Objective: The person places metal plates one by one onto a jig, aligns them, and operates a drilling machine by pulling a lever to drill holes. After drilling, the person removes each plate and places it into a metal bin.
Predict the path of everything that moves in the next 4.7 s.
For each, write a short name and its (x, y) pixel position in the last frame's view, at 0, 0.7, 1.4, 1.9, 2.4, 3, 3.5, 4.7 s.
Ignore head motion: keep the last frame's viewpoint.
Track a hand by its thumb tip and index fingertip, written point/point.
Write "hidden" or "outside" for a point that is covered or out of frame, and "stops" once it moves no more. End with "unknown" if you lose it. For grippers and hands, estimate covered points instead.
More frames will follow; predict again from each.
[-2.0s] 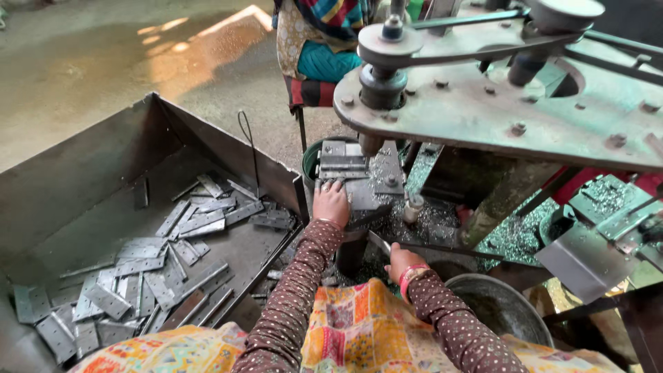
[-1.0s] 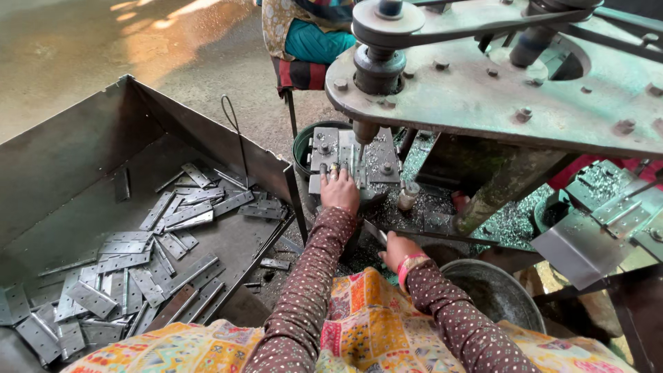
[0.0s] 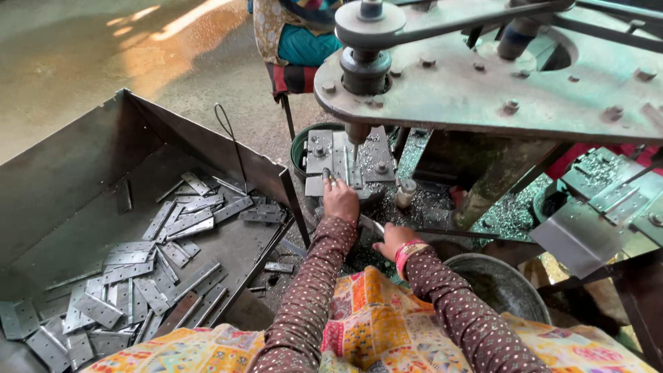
steel hinge plate: (347, 164) (347, 147) (344, 141) (355, 185) (347, 177) (348, 175) (350, 175) (346, 156)
left hand: (349, 189)/(342, 192) (350, 175)/(345, 176) (344, 172)/(341, 171) (352, 205)/(348, 192) (358, 182)/(342, 168) (350, 195)/(344, 184) (348, 193)/(344, 185) (345, 190)/(341, 184)
right hand: (377, 248)/(391, 238) (381, 256)/(391, 243) (378, 263)/(389, 247) (388, 197)/(398, 190) (389, 197)/(398, 192) (382, 211)/(391, 209) (373, 245)/(392, 232) (377, 256)/(389, 244)

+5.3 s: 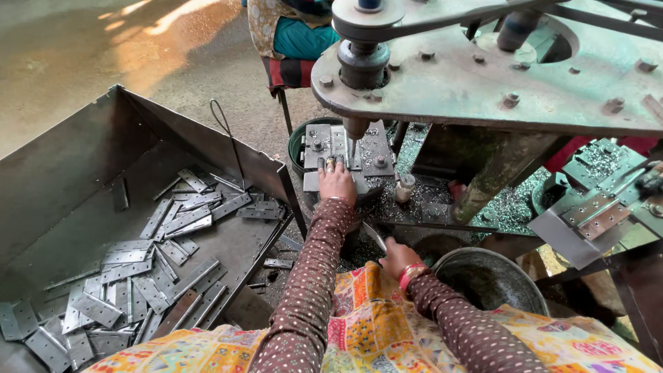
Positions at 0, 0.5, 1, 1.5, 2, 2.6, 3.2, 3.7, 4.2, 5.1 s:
metal drill lever: (375, 237) (376, 232) (385, 216) (381, 215) (376, 219) (377, 220) (382, 235) (382, 246) (381, 244) (380, 226)
steel hinge plate: (197, 278) (197, 278) (197, 278) (204, 271) (262, 172) (353, 186) (348, 169) (347, 164) (347, 152) (349, 167)
left hand: (349, 179)/(345, 175) (343, 167)/(341, 164) (281, 196)/(273, 191) (204, 267)/(202, 258) (279, 183)/(254, 170) (365, 201)/(348, 190) (350, 191)/(346, 183) (353, 190)/(347, 187) (353, 180)/(350, 173) (347, 196)/(346, 191)
right hand: (378, 256)/(388, 244) (377, 251)/(390, 239) (386, 226)/(398, 214) (387, 226)/(398, 214) (380, 228)/(393, 219) (379, 231)/(391, 219) (385, 262)/(397, 253) (382, 263)/(395, 254) (383, 262)/(396, 254) (383, 212)/(399, 194)

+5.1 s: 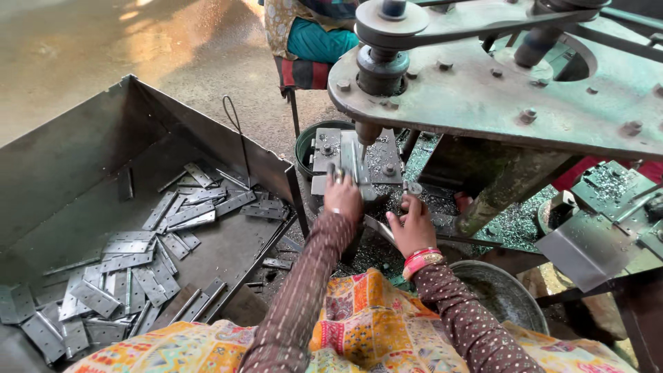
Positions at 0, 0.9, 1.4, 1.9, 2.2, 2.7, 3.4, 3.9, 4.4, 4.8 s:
steel hinge plate: (355, 169) (338, 185) (359, 172) (356, 172) (353, 154) (356, 149) stops
rusty brown hinge plate: (180, 305) (180, 305) (180, 305) (180, 305) (180, 305) (180, 305) (180, 305) (180, 303) (234, 240) (356, 189)
left hand: (351, 198)/(351, 193) (349, 190)/(327, 173) (360, 185)/(354, 174) (355, 195)/(352, 186) (353, 189)/(351, 181) (355, 184)/(354, 176) (352, 183)/(351, 180) (207, 268)/(204, 265) (227, 212)/(218, 203) (345, 172)/(335, 152)
right hand: (387, 216)/(404, 199) (391, 213)/(407, 199) (387, 230)/(403, 213) (379, 250)/(395, 240) (382, 254)/(395, 247) (381, 262)/(392, 252) (388, 261)/(403, 243) (390, 242)/(405, 226) (390, 248)/(404, 232) (386, 251)/(398, 237)

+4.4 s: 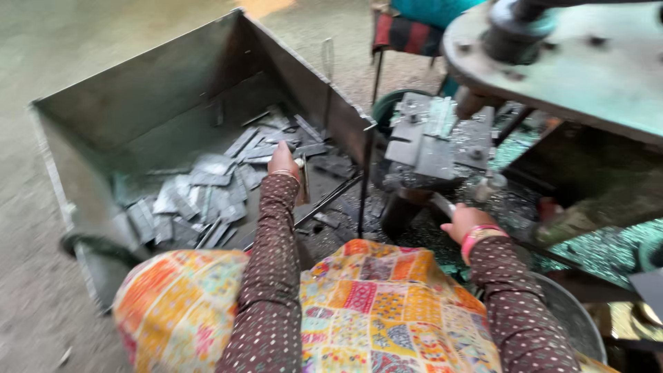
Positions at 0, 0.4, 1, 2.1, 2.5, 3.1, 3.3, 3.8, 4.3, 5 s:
metal drill lever: (443, 205) (440, 207) (442, 206) (438, 222) (439, 207) (436, 217) (438, 215) (450, 205) (447, 208) (440, 199)
rusty brown hinge plate: (299, 180) (432, 152) (439, 149) (437, 133) (438, 122) (437, 106) (436, 109) (437, 158) (421, 151) (435, 145)
left hand: (293, 156)/(287, 146) (417, 140)/(412, 117) (438, 172)/(425, 157) (426, 157)/(422, 152) (425, 156)/(425, 151) (421, 141)/(420, 142) (422, 137)/(422, 137) (420, 176)/(421, 169) (428, 170)/(410, 147) (440, 162)/(428, 149)
right hand: (445, 227)/(463, 215) (440, 228)/(457, 218) (438, 230)/(456, 217) (438, 241)/(453, 236) (435, 228)/(452, 223) (432, 235)/(449, 229) (435, 233)/(453, 226) (462, 187)/(479, 178) (460, 188)/(476, 182) (450, 203)/(468, 193)

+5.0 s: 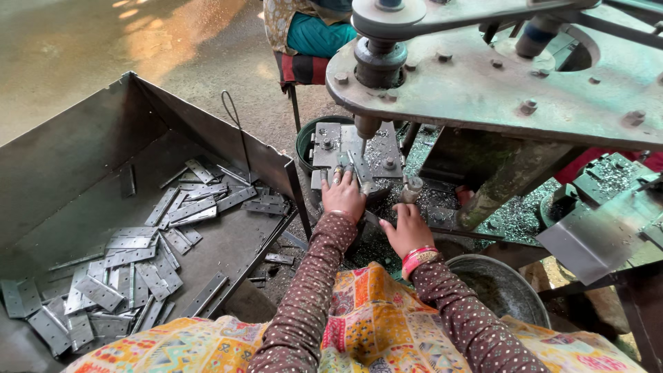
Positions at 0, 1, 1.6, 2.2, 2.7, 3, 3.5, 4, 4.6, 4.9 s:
metal drill lever: (374, 220) (378, 224) (379, 225) (379, 234) (377, 231) (386, 233) (387, 215) stops
rusty brown hinge plate: (355, 172) (353, 163) (357, 151) (352, 141) (356, 146) (361, 132) stops
steel hinge plate: (208, 295) (208, 295) (208, 295) (208, 295) (208, 295) (208, 295) (208, 295) (208, 295) (234, 240) (234, 240)
left hand: (366, 185)/(354, 175) (351, 192)/(349, 180) (356, 189)/(355, 182) (352, 176)/(351, 174) (352, 176)/(351, 173) (354, 165)/(354, 157) (231, 251)/(221, 242) (203, 245)/(195, 244) (229, 243)/(227, 240) (229, 228)/(219, 213)
right hand: (383, 221)/(397, 208) (376, 244)/(393, 235) (378, 246)/(393, 236) (378, 250)/(393, 239) (379, 254)/(394, 242) (386, 256)/(400, 249) (388, 232)/(403, 218) stops

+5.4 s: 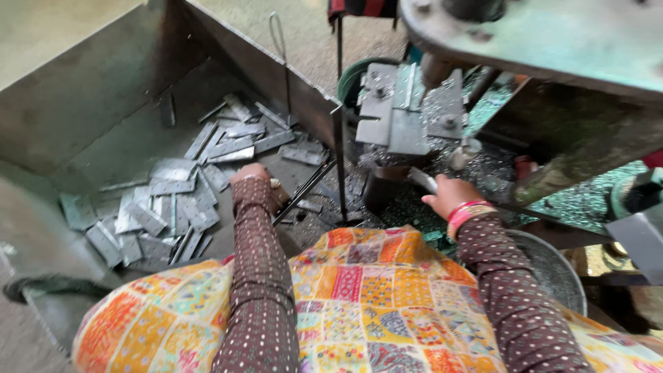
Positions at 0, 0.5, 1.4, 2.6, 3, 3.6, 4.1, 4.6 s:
metal drill lever: (423, 180) (414, 181) (416, 182) (413, 201) (415, 192) (416, 199) (416, 196) (422, 186)
steel hinge plate: (275, 192) (363, 106) (415, 122) (405, 116) (409, 93) (410, 89) (414, 72) (417, 130)
left hand: (269, 178)/(262, 176) (324, 113)/(318, 99) (397, 146)/(393, 138) (392, 158)/(387, 150) (396, 136)/(394, 128) (398, 137)/(396, 133) (392, 118)/(391, 115) (376, 168)/(390, 141)
right hand: (425, 199)/(441, 189) (418, 198)/(433, 189) (419, 199)/(434, 190) (414, 226)/(429, 211) (418, 213)/(431, 204) (414, 226)/(430, 214) (414, 220)/(428, 213) (429, 171)/(444, 160)

